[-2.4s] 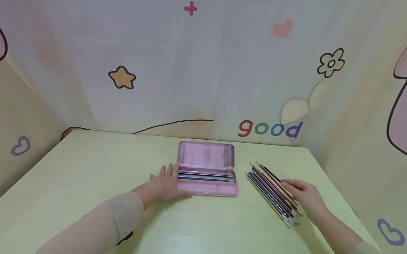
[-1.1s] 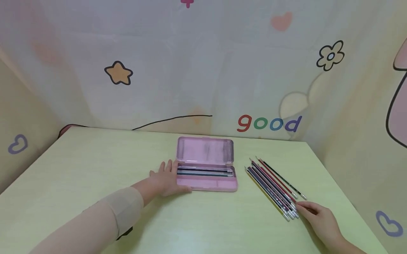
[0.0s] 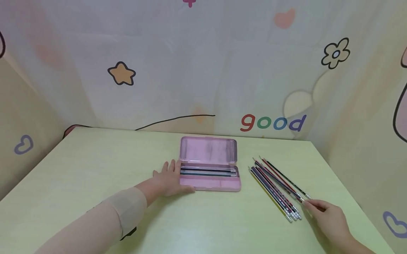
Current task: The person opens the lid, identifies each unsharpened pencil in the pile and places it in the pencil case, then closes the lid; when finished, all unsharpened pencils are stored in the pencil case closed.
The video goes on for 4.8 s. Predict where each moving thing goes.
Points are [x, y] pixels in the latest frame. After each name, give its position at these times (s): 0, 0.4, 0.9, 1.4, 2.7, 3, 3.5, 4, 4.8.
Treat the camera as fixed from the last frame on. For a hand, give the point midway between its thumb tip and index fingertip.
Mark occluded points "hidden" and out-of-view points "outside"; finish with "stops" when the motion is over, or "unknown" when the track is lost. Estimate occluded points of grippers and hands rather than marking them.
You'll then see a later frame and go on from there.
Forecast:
dark blue unsharpened pencil: [279, 182] [284, 168] [267, 163] [232, 163] [209, 170] stops
right hand: [300, 196] [307, 184] [291, 175] [261, 168] [239, 168] [235, 166] [240, 163] [259, 165] [288, 192]

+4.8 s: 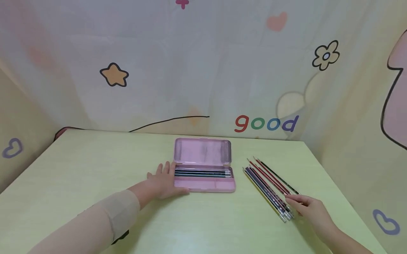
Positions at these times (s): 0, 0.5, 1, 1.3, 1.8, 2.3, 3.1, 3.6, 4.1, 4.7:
dark green unsharpened pencil: [270, 188] [270, 188] [270, 188] [270, 188] [271, 190] [272, 190] [275, 171] [252, 167] [224, 162] [211, 168]
right hand: [282, 192] [288, 203] [288, 208] [287, 207] [287, 209] [289, 209] [297, 188] [277, 177] [252, 166] [240, 167]

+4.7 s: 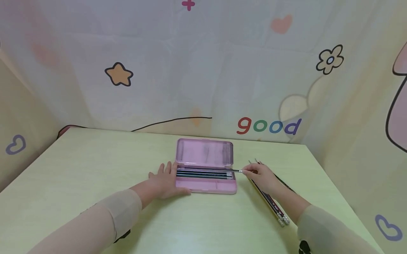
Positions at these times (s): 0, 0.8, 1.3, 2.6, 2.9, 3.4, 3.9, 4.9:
dark green unsharpened pencil: [213, 169] [204, 172] stops
right hand: [242, 168] [232, 172] [234, 171] [284, 204] [287, 211] stops

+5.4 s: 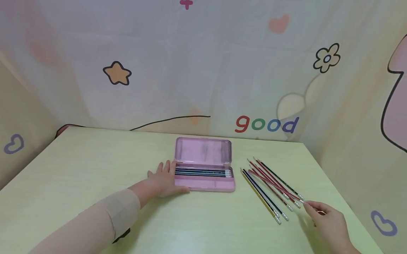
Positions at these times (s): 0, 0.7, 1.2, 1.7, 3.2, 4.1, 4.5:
red striped unsharpened pencil: [276, 186] [273, 177] [256, 170] [238, 162] [204, 168] [203, 173] [203, 173]
right hand: [299, 199] [299, 187] [282, 177] [265, 167] [232, 166] [230, 169] [236, 166]

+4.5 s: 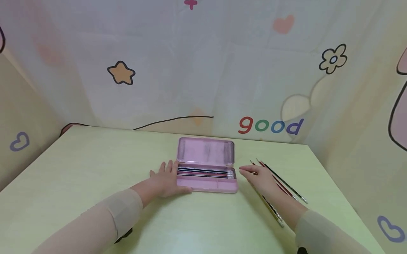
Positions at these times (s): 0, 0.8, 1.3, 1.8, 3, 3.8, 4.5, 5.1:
blue and silver striped unsharpened pencil: [268, 197] [268, 197] [268, 197] [268, 197] [272, 192] [248, 170] [221, 169] [208, 170]
right hand: [239, 167] [271, 181] [279, 200] [287, 212] [292, 206] [274, 181] [249, 172] [239, 171]

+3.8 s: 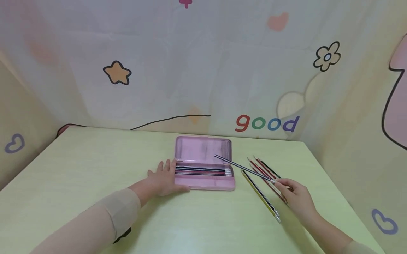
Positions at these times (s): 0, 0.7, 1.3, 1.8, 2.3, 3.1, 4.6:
blue and silver striped unsharpened pencil: [245, 168] [219, 167] [206, 169] [204, 172] stops
right hand: [271, 178] [247, 169] [236, 169] [231, 171] [230, 172] [236, 178] [236, 178]

